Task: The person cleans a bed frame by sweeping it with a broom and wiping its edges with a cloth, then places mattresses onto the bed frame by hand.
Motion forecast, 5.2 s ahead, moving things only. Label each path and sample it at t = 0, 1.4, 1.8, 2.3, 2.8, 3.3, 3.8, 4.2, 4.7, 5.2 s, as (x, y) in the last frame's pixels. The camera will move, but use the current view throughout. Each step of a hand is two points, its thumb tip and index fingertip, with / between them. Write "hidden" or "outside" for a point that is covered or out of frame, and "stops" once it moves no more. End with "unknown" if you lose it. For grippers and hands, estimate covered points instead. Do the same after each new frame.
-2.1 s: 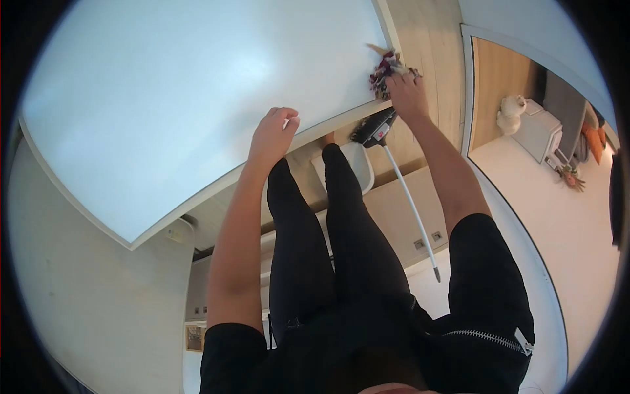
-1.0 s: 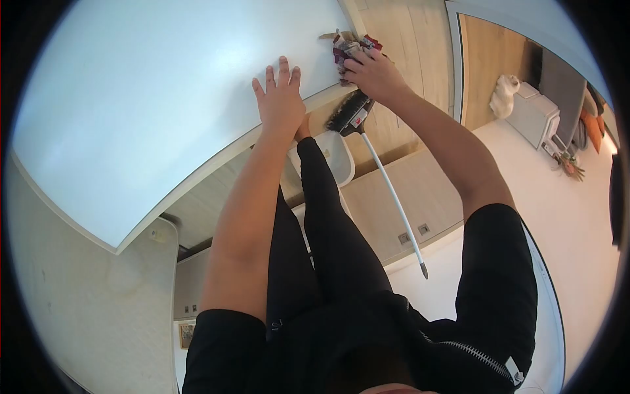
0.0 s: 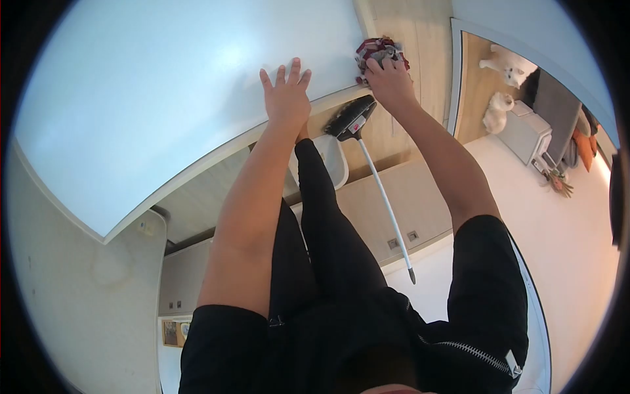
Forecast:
multicolored patterned cloth: (380, 57) (415, 86) (386, 66) (396, 85) (386, 87) (359, 67) (377, 74) (376, 74) (407, 72) (387, 85)
left hand: (294, 95)/(307, 70) (293, 97)/(306, 72) (294, 97)/(308, 70) (297, 103)/(314, 72) (297, 104)/(315, 73) (298, 107)/(317, 76) (293, 104)/(309, 75) (292, 99)/(312, 73) (301, 107)/(312, 74) (305, 109)/(313, 74)
right hand: (374, 79)/(373, 77) (399, 106)/(400, 102) (366, 81)/(366, 75) (374, 100)/(372, 91) (375, 114)/(370, 106) (348, 95)/(346, 89) (361, 101)/(359, 95) (356, 90)/(357, 90) (386, 76)/(387, 72) (363, 96)/(363, 90)

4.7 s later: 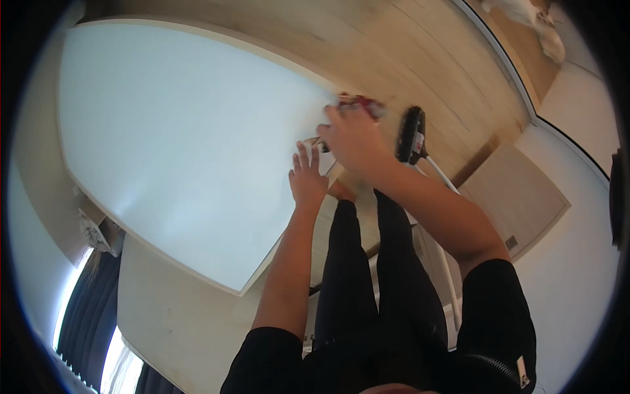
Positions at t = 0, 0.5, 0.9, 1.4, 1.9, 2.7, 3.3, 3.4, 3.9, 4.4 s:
multicolored patterned cloth: (356, 108) (378, 116) (389, 96) (394, 100) (398, 101) (381, 109) (367, 116) (366, 115) (341, 139) (297, 249)
left hand: (320, 177)/(314, 147) (326, 176)/(315, 146) (339, 174)/(314, 147) (337, 176)/(318, 149) (336, 182)/(320, 152) (334, 182)/(316, 151) (297, 201)/(282, 186) (297, 205)/(282, 190) (295, 221)/(280, 208) (275, 236)/(267, 227)
right hand: (337, 132)/(338, 126) (357, 144)/(359, 135) (350, 113)/(368, 96) (354, 112)/(368, 104) (361, 112)/(370, 105) (371, 136)/(374, 133) (355, 142)/(355, 135) (351, 138)/(352, 131) (355, 159)/(340, 148) (298, 246)/(292, 243)

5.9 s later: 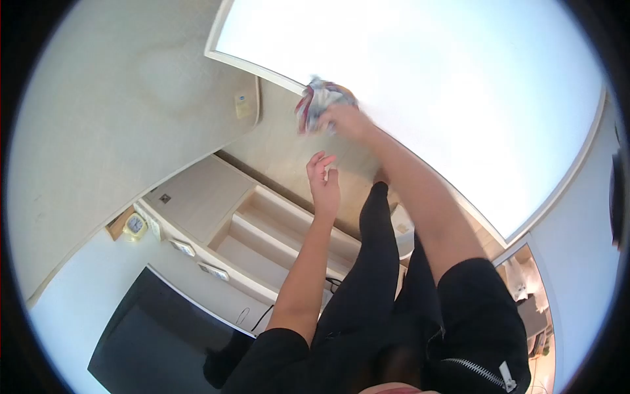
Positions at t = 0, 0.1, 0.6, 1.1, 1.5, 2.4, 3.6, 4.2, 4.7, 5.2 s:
multicolored patterned cloth: (323, 103) (309, 131) (485, 170) (523, 291) (477, 344) hidden hidden hidden hidden hidden
left hand: (334, 170)/(336, 159) (332, 162)/(335, 150) (405, 149)/(411, 137) (548, 208)/(554, 200) (539, 265)/(539, 254) (522, 292)/(508, 276) unknown
right hand: (331, 127)/(321, 124) (328, 136)/(318, 131) (488, 188)/(488, 180) (515, 302)/(518, 296) (470, 350)/(473, 348) unknown

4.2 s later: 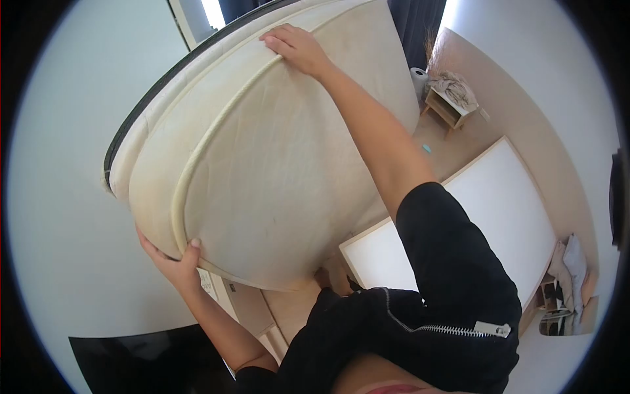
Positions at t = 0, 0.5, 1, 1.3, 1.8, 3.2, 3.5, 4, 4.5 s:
plain cream mattress: (281, 153) (329, 161) (476, 310) (503, 342) outside (411, 344) (419, 350) (411, 342) (399, 333)
left hand: (192, 239)/(142, 218) (186, 254)/(147, 235) (241, 364)/(186, 350) (251, 379)/(197, 365) outside/(251, 380) (344, 387)/(360, 381) (343, 387)/(359, 379) (343, 383)/(355, 377) (346, 382)/(347, 377)
right hand: (266, 46)/(264, 38) (281, 39)/(286, 56) (442, 127)/(434, 148) (497, 222)/(489, 237) (487, 346)/(480, 353) (475, 341)/(478, 341) stops

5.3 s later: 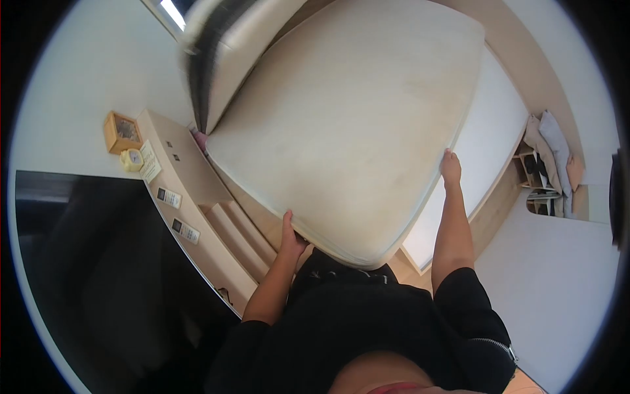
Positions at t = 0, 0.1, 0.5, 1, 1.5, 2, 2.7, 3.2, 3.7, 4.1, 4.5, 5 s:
plain cream mattress: (354, 123) (363, 137) (387, 170) (389, 166) (399, 160) (381, 155) (381, 162) (362, 119) (337, 182) stops
white quilted mattress with dark border: (231, 54) (231, 54) (231, 54) (231, 54) (231, 54) (231, 54) (342, 54) (261, 32) (315, 34) (284, 37) (262, 29) (262, 7)
left hand: (290, 210)/(308, 208) (288, 209)/(306, 207) (289, 210)/(306, 208) (292, 212)/(308, 210) (297, 213)/(305, 208) (306, 223)/(300, 223) (353, 115)/(378, 93) outside (349, 98)/(353, 61) (239, 122)/(225, 94) (222, 107)/(206, 90) (182, 89)/(175, 84)
right hand: (448, 149)/(447, 154) (448, 147)/(447, 154) (448, 149)/(446, 154) (447, 151)/(447, 162) (453, 147)/(446, 154) (475, 215)/(473, 218) (415, 158)/(415, 149) (435, 180)/(453, 186) (397, 29)/(386, 41) (378, 21)/(368, 33) outside unknown

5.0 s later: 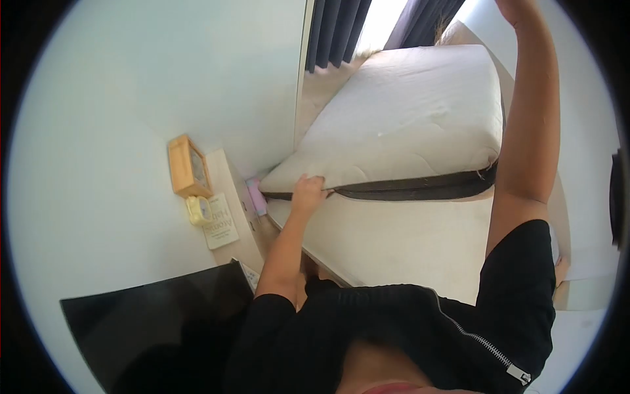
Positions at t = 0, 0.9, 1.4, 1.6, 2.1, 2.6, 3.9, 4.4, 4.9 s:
plain cream mattress: (404, 241) (404, 241) (404, 241) (404, 241) (404, 241) (400, 228) (408, 221) (394, 227) (367, 213)
white quilted mattress with dark border: (404, 123) (406, 180) (398, 176) (402, 165) (325, 92) (333, 70) (329, 74) (293, 114) (279, 135)
left hand: (327, 189)/(317, 177) (338, 243)/(332, 243) (366, 238)/(353, 218) (392, 229)/(394, 210) (361, 51)/(350, 21) (356, 40)/(347, 11) (366, 55)/(361, 23) (346, 45)/(330, 9) (338, 50)/(340, 27)
right hand: outside (487, 251)/(477, 256) (494, 242)/(486, 239) (508, 194)/(503, 190) (493, 145)/(495, 140) (418, 334)/(404, 331) (467, 308)/(471, 318) (356, 269)/(356, 267) (278, 209)/(277, 201)

